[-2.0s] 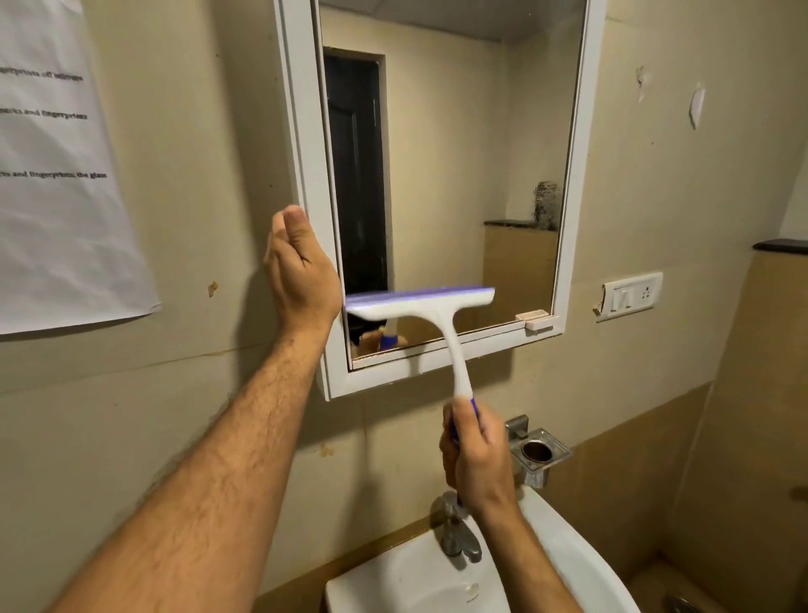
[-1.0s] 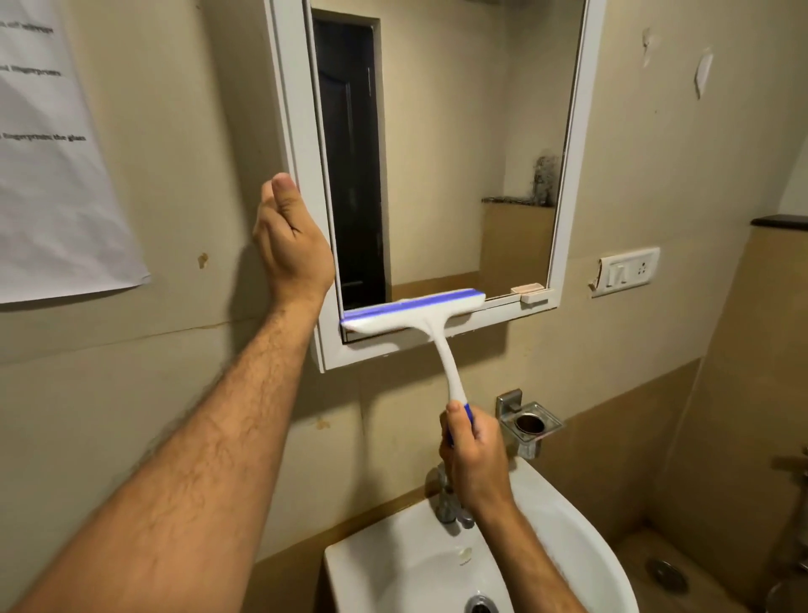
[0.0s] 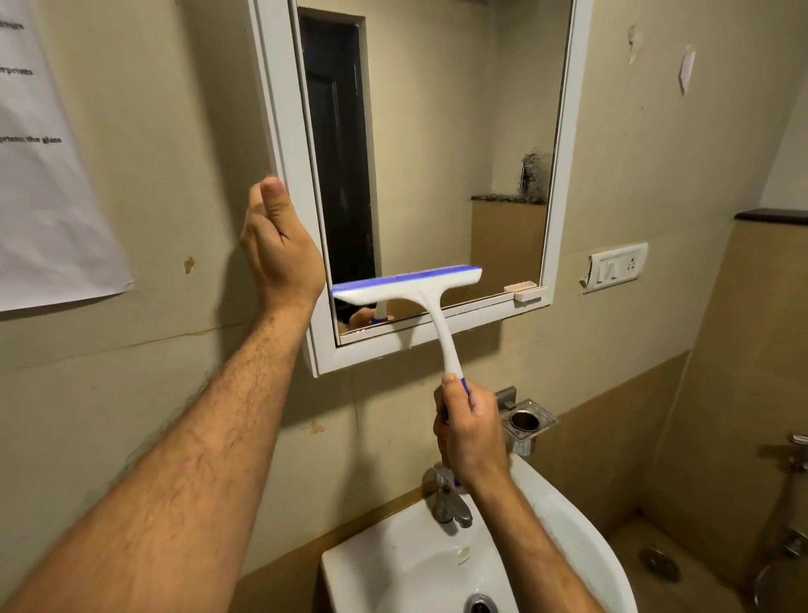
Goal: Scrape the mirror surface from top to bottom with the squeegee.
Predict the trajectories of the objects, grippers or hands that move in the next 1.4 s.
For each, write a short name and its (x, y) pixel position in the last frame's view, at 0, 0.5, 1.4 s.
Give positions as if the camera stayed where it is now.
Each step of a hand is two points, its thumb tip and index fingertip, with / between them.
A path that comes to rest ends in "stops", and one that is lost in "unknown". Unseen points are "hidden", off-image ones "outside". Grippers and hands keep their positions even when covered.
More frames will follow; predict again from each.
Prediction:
white and blue squeegee: (443, 330) (446, 288) (459, 314)
right hand: (442, 376)/(443, 412) (449, 329)/(445, 368) (461, 352)/(455, 389)

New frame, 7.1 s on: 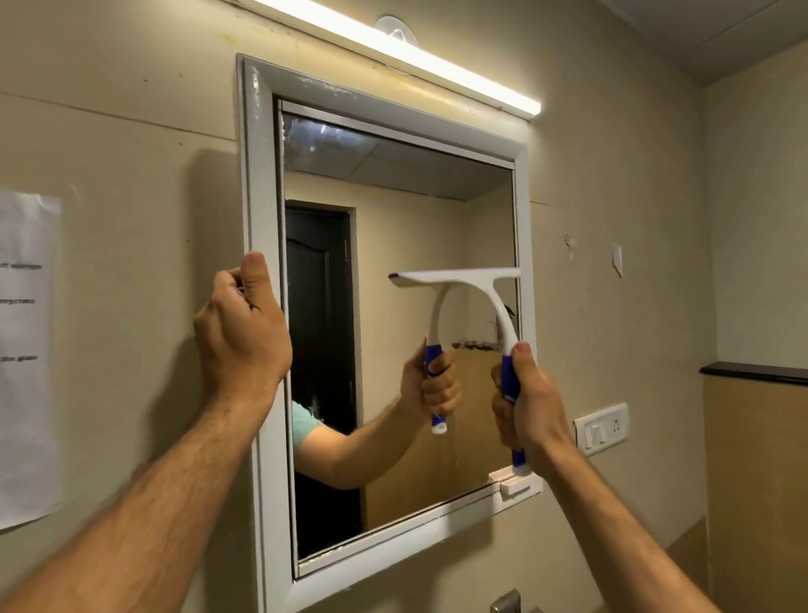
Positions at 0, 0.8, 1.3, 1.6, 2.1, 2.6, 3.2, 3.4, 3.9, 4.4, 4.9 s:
white and blue squeegee: (501, 313) (507, 375) (505, 370) (512, 437) (511, 451) (516, 417) (512, 429) (524, 484) (526, 511) (522, 485) (521, 471)
left hand: (251, 262)/(251, 292) (263, 316)/(282, 371) (250, 340)/(261, 371) (249, 347)/(260, 372) (255, 376)/(257, 393) (251, 381)/(254, 396) (253, 386)/(256, 398) (255, 393)/(258, 404) (250, 408)/(256, 413) (253, 426)/(259, 430) (255, 448)/(257, 451)
right hand: (520, 342)/(498, 388) (522, 411)/(502, 461) (519, 399)/(501, 451) (529, 468)/(509, 524) (525, 484)/(505, 538) (532, 448)/(512, 502) (532, 460)/(512, 516) (542, 513)/(533, 570) (546, 541)/(534, 605) (543, 515)/(532, 579) (539, 502)/(527, 563)

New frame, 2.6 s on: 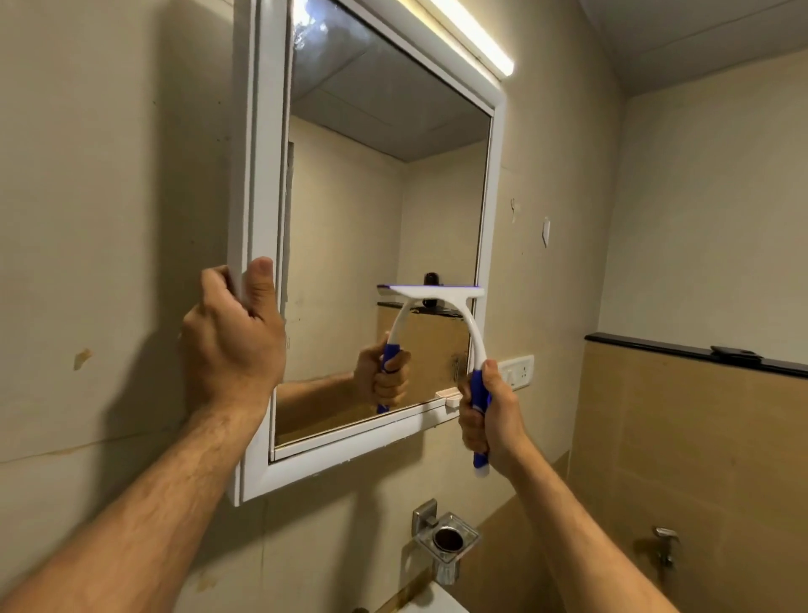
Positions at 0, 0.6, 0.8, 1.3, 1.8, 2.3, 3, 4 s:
white and blue squeegee: (477, 334) (473, 343) (478, 387) (476, 410) (476, 389) (476, 378) (471, 429) (474, 362)
left hand: (251, 258)/(238, 284) (254, 262)/(241, 285) (256, 270)/(242, 291) (252, 283)/(239, 301) (251, 303)/(240, 319) (247, 328)/(237, 341) (240, 331)/(233, 350) (239, 332)/(232, 355)
right hand: (488, 359)/(467, 402) (486, 369)/(466, 413) (492, 408)/(479, 453) (490, 432)/(477, 479) (489, 413)/(478, 460) (489, 401)/(474, 449) (486, 456)/(476, 501) (487, 388)/(466, 427)

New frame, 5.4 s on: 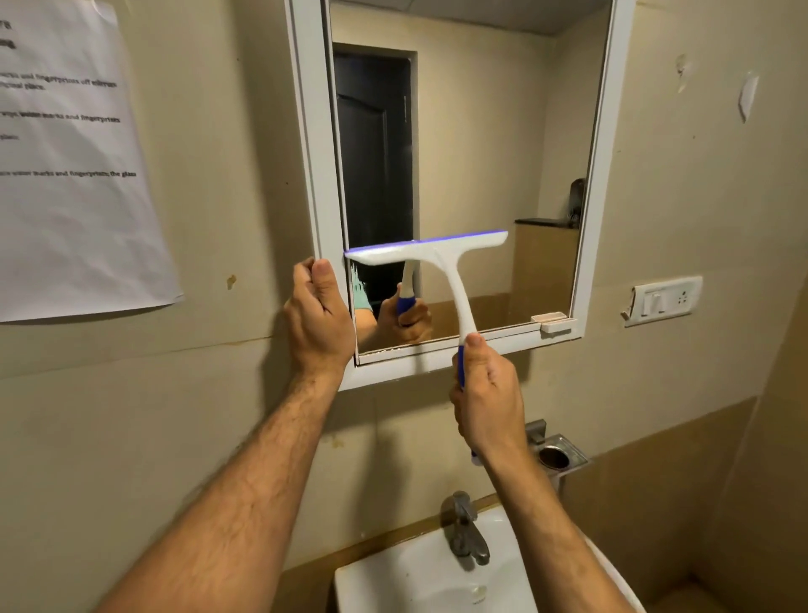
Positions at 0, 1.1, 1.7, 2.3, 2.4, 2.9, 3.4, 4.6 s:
white and blue squeegee: (460, 294) (474, 317) (462, 385) (469, 389) (474, 383) (544, 370) (564, 301) outside
left hand: (312, 261)/(328, 276) (311, 264)/(327, 278) (312, 263)/(324, 276) (313, 264)/(324, 276) (313, 264)/(324, 274) (314, 264)/(325, 274) (306, 248)/(322, 266) (306, 133)/(317, 170)
right hand: (471, 333)/(452, 374) (488, 360)/(472, 395) (474, 423)/(468, 472) (480, 424)/(470, 471) (487, 417)/(478, 465) (554, 398)/(533, 437) (583, 329)/(557, 371) outside/(495, 37)

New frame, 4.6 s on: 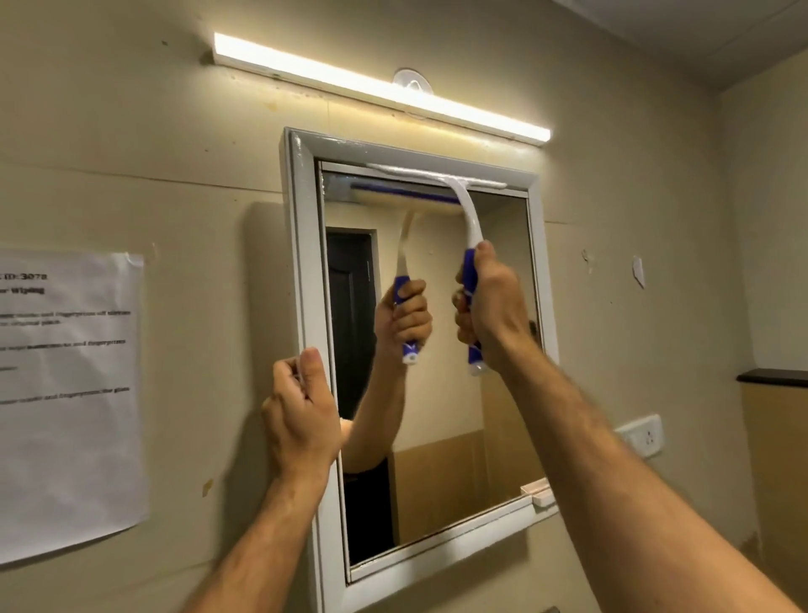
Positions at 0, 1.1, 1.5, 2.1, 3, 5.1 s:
white and blue squeegee: (472, 221) (437, 279) (432, 316) (453, 398) (458, 489) (530, 412)
left hand: (305, 352)/(310, 375) (293, 355)/(310, 368) (293, 359)/(307, 362) (290, 364)/(290, 355) (291, 421)/(289, 407) (292, 426)/(289, 415)
right hand: (483, 241)/(456, 280) (445, 304)/(415, 353) (443, 344)/(415, 383) (471, 436)/(450, 457) (474, 548)/(456, 587) (542, 446)/(520, 474)

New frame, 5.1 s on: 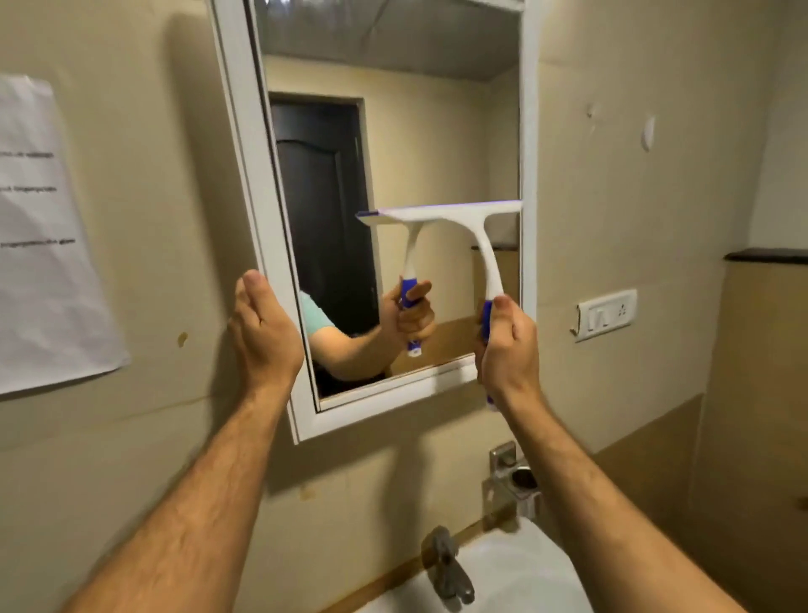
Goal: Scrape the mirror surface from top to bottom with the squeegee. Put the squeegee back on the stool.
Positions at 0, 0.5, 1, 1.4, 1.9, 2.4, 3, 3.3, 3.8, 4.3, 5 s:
white and blue squeegee: (490, 262) (518, 85) (499, 130) (498, 273) (501, 355) (500, 394) (498, 383) (478, 345) (374, 414) outside outside
right hand: (498, 292)/(476, 320) (532, 110)/(503, 147) (510, 157)/(486, 191) (506, 299)/(486, 330) (509, 386)/(491, 408) (510, 430)/(494, 453) (508, 417)/(493, 446) (487, 376)/(465, 402) (370, 463)/(349, 487) outside outside

